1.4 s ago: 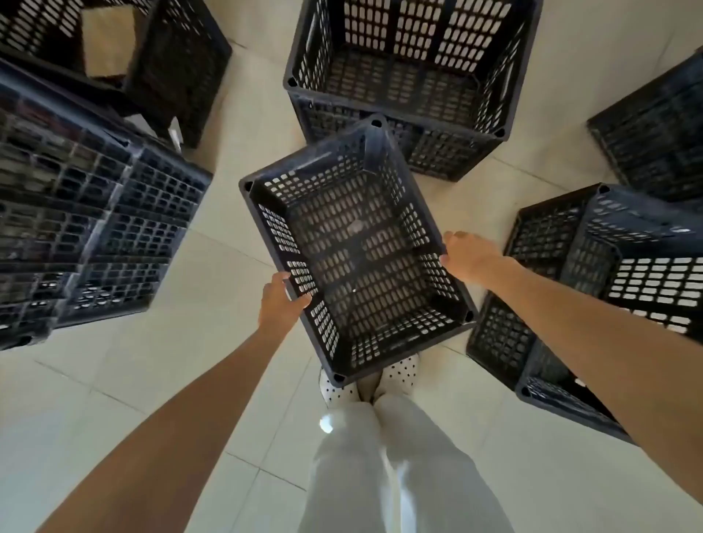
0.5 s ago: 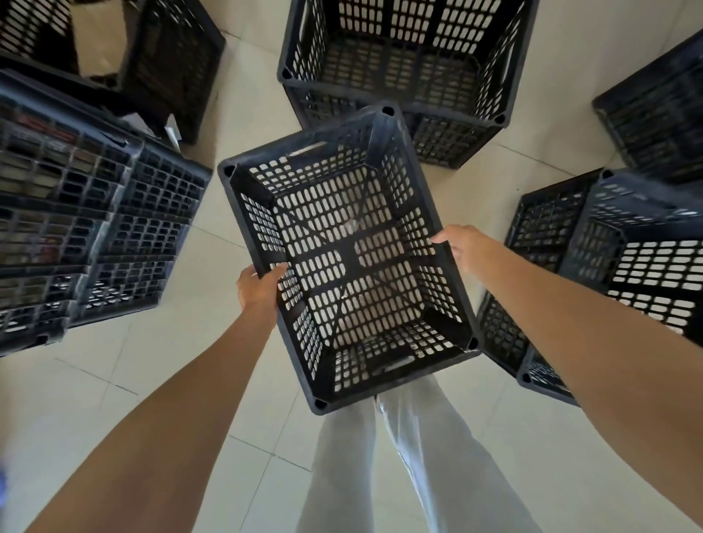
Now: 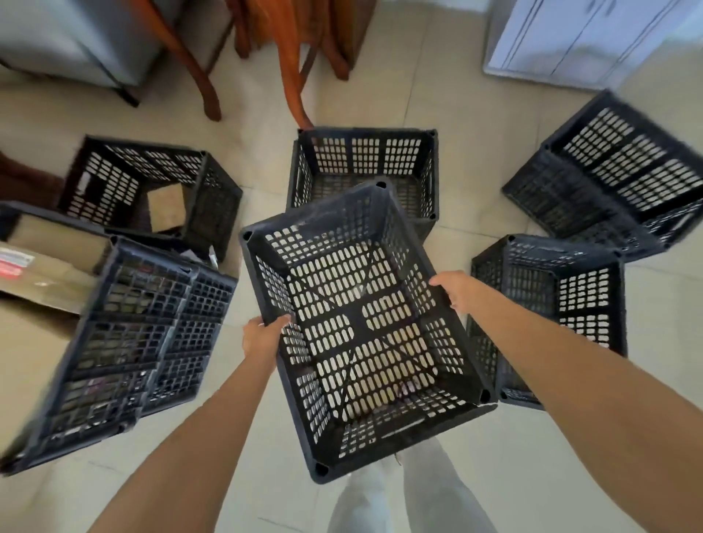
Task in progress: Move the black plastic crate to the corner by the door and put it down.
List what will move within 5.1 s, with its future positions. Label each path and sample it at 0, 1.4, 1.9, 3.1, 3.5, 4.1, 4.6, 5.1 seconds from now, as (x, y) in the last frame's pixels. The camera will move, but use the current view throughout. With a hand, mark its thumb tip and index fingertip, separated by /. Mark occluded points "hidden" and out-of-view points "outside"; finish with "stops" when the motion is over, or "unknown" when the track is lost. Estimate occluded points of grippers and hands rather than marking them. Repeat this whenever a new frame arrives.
black plastic crate: (362, 327) outside outside outside outside outside outside outside
left hand: (291, 317)/(278, 322) outside outside outside outside outside outside outside
right hand: (430, 286)/(431, 290) outside outside outside outside outside outside outside

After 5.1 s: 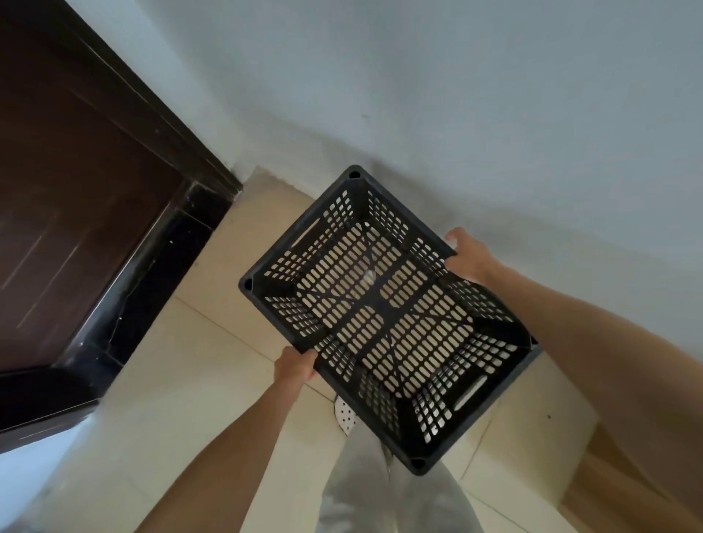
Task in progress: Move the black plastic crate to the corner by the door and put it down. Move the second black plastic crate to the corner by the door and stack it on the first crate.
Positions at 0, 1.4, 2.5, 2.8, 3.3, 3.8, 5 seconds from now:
black plastic crate: (387, 316) (380, 296) (360, 344) stops
left hand: (315, 354)/(304, 356) (331, 324)/(330, 323) outside outside unknown
right hand: (446, 263)/(447, 238) (389, 264)/(383, 249) outside outside unknown

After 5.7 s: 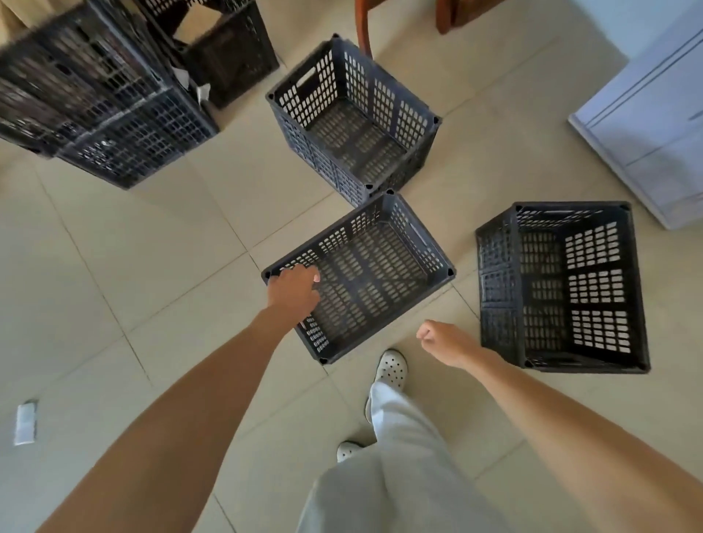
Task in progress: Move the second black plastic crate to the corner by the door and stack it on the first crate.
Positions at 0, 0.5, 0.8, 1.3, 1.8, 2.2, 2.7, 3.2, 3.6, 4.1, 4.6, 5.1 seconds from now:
black plastic crate: (360, 275) (360, 275) (359, 272) (361, 279) (378, 297) (441, 364) outside outside outside outside outside outside
left hand: (310, 287)/(315, 276) (312, 253)/(317, 242) (308, 250)/(312, 232) (328, 244)/(325, 238) (344, 233)/(334, 220) (443, 254)/(430, 241) outside outside outside outside outside outside
right hand: (425, 336)/(420, 337) (397, 311)/(397, 313) (387, 319)/(396, 322) (390, 322)/(402, 325) (441, 357)/(454, 363) (570, 500)/(564, 500) outside outside outside outside outside outside

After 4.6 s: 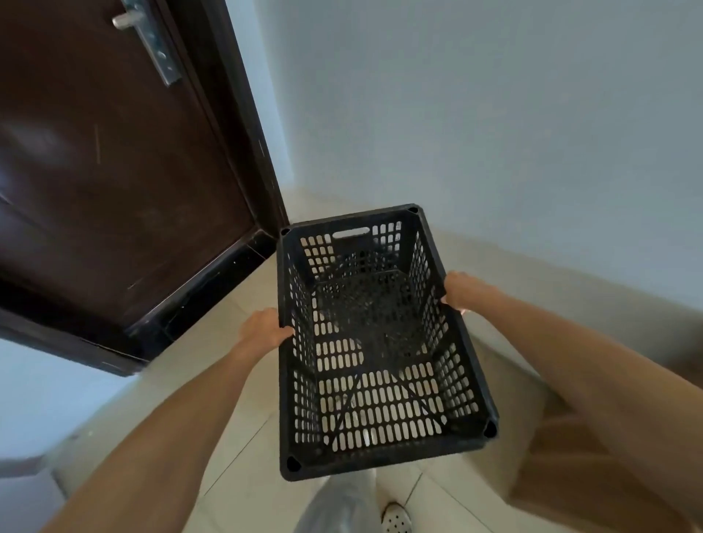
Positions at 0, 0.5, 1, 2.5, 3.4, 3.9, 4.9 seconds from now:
black plastic crate: (379, 341) (370, 287) (382, 265) (392, 263) stops
left hand: (292, 328)/(282, 326) (309, 276)/(300, 281) (338, 275)/(329, 283) (377, 280)/(369, 280) (441, 324)/(442, 300) (441, 322)/(443, 299) (439, 292)/(441, 271)
right hand: (446, 296)/(451, 294) (423, 249)/(425, 242) (416, 224)/(414, 219) (442, 240)/(434, 224) (453, 290)/(453, 264) (451, 293)/(446, 262) (454, 273)/(462, 256)

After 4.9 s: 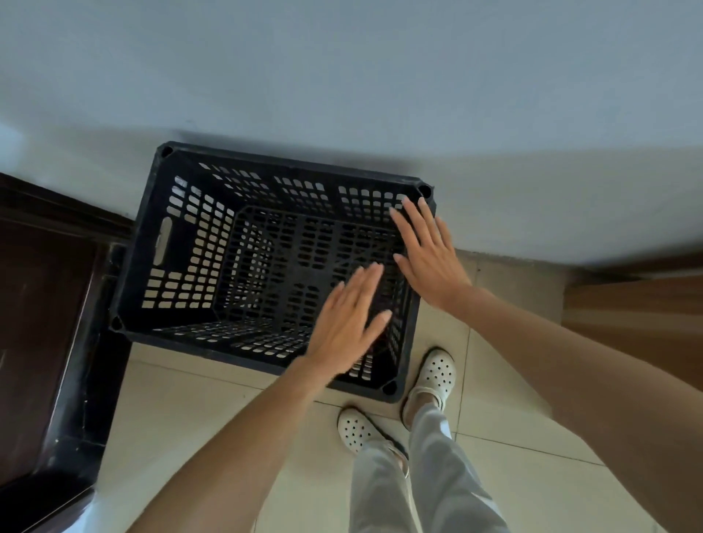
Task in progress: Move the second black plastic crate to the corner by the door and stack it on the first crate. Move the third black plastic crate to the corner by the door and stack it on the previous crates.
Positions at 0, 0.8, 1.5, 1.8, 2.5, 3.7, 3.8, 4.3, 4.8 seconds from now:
left hand: (388, 311)/(376, 265) (332, 236)/(335, 179) (154, 242)/(116, 218) (159, 243)/(135, 223) (87, 285)/(55, 258) outside unknown
right hand: (400, 252)/(400, 210) (382, 224)/(378, 175) (169, 214)/(121, 176) (164, 243)/(116, 197) (119, 239)/(77, 213) outside unknown

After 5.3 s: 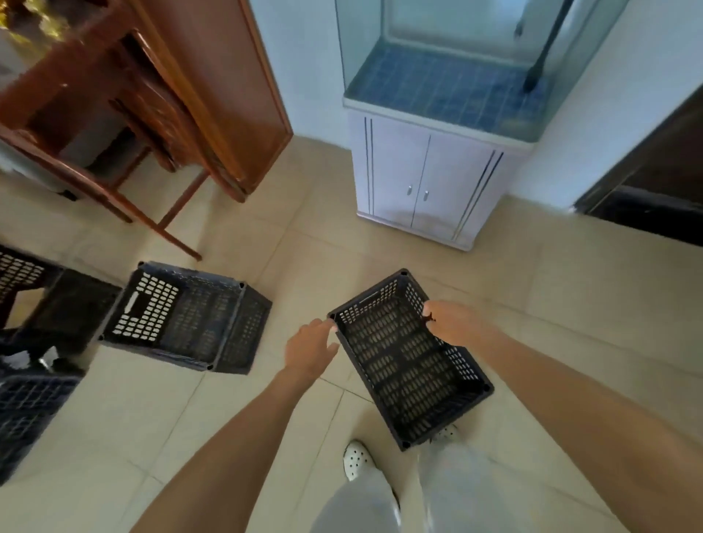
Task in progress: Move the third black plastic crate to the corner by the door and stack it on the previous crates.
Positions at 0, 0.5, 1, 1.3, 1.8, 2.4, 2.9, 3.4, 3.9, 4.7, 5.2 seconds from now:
black plastic crate: (409, 358) (409, 358) (399, 355) (409, 348) (500, 328) (667, 307) outside outside outside outside outside
left hand: (337, 339)/(336, 324) (367, 371)/(360, 358) (360, 367)/(345, 354) (364, 355)/(354, 338) (435, 298)/(434, 272) (637, 203)/(639, 185) outside outside outside outside outside
right hand: (428, 317)/(428, 315) (463, 347)/(464, 343) (444, 334)/(443, 329) (459, 336)/(458, 330) (579, 353)/(576, 347) outside outside outside outside outside outside

